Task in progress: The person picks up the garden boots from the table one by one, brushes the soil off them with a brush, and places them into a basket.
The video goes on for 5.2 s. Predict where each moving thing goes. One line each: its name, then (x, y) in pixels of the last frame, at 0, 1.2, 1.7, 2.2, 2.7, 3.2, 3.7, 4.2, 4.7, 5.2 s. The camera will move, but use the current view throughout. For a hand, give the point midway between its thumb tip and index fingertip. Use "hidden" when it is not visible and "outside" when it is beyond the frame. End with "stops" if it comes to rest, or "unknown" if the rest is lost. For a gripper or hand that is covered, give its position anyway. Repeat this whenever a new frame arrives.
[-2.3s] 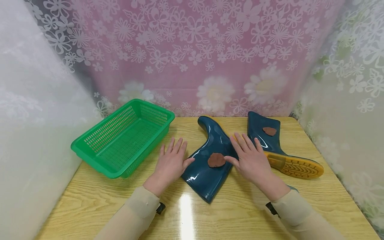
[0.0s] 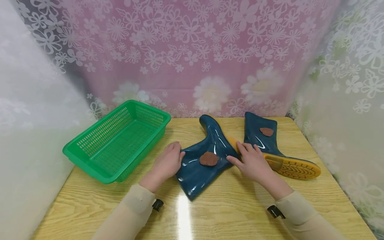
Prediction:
dark teal rubber boot with yellow sole: (207, 158) (201, 155) (200, 155) (200, 155) (205, 152) (210, 149) stops
left hand: (186, 154) (184, 137) (181, 146) (181, 146) (184, 142) (189, 142) (192, 142) (197, 154) (197, 153) (194, 150)
right hand: (235, 150) (227, 157) (217, 147) (218, 146) (223, 144) (229, 144) stops

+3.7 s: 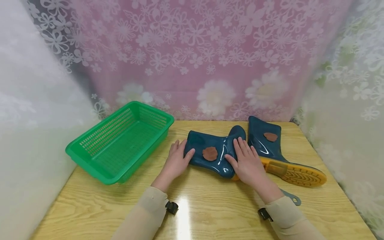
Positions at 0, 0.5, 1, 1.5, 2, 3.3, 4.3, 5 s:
left hand: (195, 144) (200, 157) (200, 156) (197, 153) (196, 147) (193, 142) (192, 136) (193, 131)

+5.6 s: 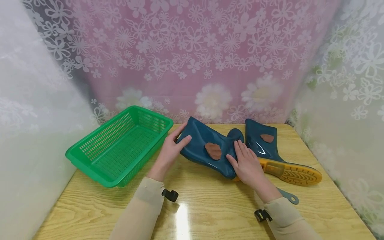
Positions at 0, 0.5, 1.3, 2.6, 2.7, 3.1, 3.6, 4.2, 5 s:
dark teal rubber boot with yellow sole: (212, 147) (213, 150) (205, 143) stops
gray scrub brush: (280, 191) (280, 191) (280, 191) (280, 191) (280, 191) (280, 191) (280, 191) (280, 191) (270, 188)
right hand: (234, 149) (236, 148) (224, 144) (263, 167) (266, 170) (270, 181) (272, 188) (274, 191) (284, 200)

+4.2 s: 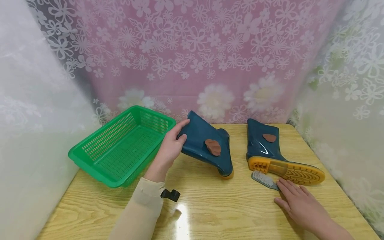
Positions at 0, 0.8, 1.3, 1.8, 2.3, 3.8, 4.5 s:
gray scrub brush: (275, 186) (276, 189) (275, 194) (273, 197) (272, 197) (251, 139) (238, 139)
right hand: (278, 190) (287, 199) (288, 198) (288, 201) (286, 198) (251, 143) (234, 142)

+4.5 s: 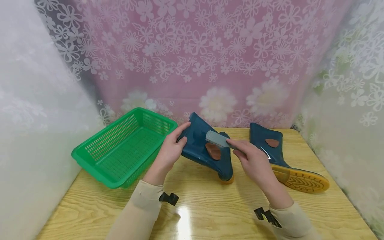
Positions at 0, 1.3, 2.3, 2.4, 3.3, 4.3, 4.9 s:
gray scrub brush: (229, 144) (228, 150) (230, 144) (228, 148) (242, 150) (234, 151) (238, 147)
right hand: (234, 146) (234, 154) (237, 148) (233, 151) (246, 151) (241, 155) (245, 150)

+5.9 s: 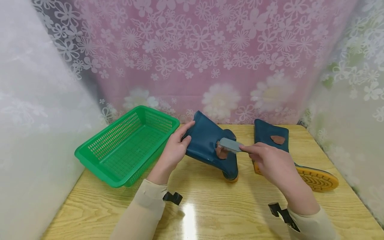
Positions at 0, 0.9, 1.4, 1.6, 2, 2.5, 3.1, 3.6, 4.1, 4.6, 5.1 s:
gray scrub brush: (241, 148) (234, 145) (240, 148) (245, 145) (244, 141) (234, 148) (245, 146) (235, 140) (236, 151) (249, 146) (231, 149)
right hand: (248, 152) (242, 149) (248, 151) (252, 148) (250, 144) (241, 151) (251, 149) (240, 146) (244, 155) (255, 149) (238, 153)

